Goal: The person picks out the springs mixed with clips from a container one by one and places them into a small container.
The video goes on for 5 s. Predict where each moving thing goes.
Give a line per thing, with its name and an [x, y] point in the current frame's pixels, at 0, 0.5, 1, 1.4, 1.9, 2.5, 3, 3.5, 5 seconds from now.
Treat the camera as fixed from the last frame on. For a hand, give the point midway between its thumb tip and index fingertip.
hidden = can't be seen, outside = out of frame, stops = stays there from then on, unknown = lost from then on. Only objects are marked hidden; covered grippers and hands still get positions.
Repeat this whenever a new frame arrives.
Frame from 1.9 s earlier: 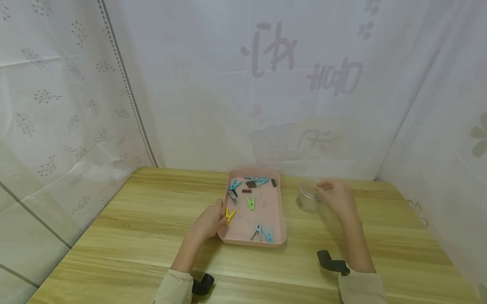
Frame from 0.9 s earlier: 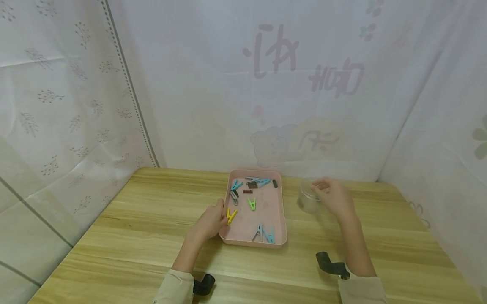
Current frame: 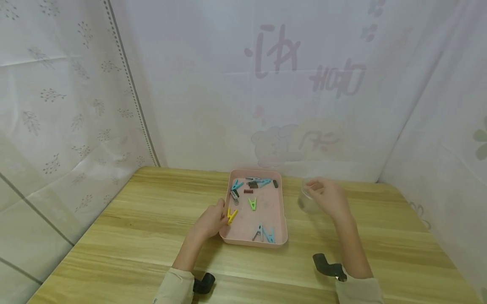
right hand: [314, 187] [310, 187] [302, 187] [294, 187] [282, 186] [272, 186] [266, 186] [263, 187] [258, 190]

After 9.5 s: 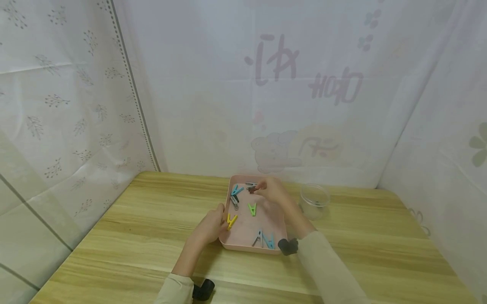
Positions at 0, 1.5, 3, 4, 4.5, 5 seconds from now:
dark red spring: [253, 190] [261, 192] [270, 194] [277, 196] [279, 195] [283, 194]
right hand: [264, 192] [270, 195] [279, 197] [286, 199] [288, 198] [292, 197]

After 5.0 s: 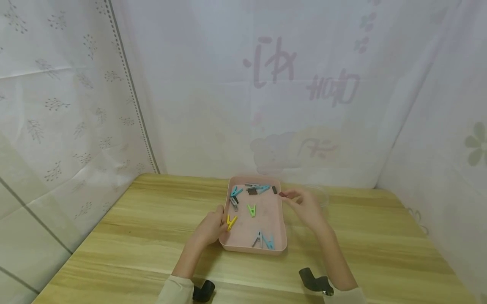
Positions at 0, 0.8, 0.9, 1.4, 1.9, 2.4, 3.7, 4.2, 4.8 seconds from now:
dark red spring: [282, 194] [287, 193] [288, 194] [294, 191] [299, 191] [305, 190] [313, 192] stops
left hand: [234, 223] [233, 222] [234, 222] [233, 222] [234, 217] stops
right hand: [291, 197] [296, 196] [298, 195] [304, 194] [308, 192] [314, 191] [323, 194] stops

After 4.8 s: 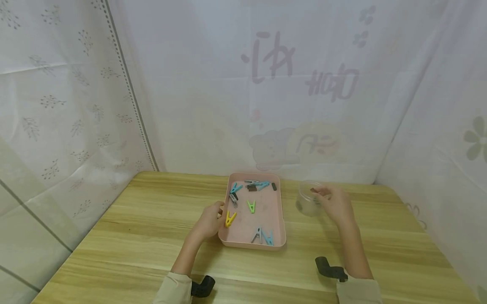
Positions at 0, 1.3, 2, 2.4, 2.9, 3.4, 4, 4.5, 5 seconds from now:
right hand: [323, 193] [324, 192] [325, 189] [322, 189] [319, 188] [312, 188] [306, 189] [301, 190] [297, 191]

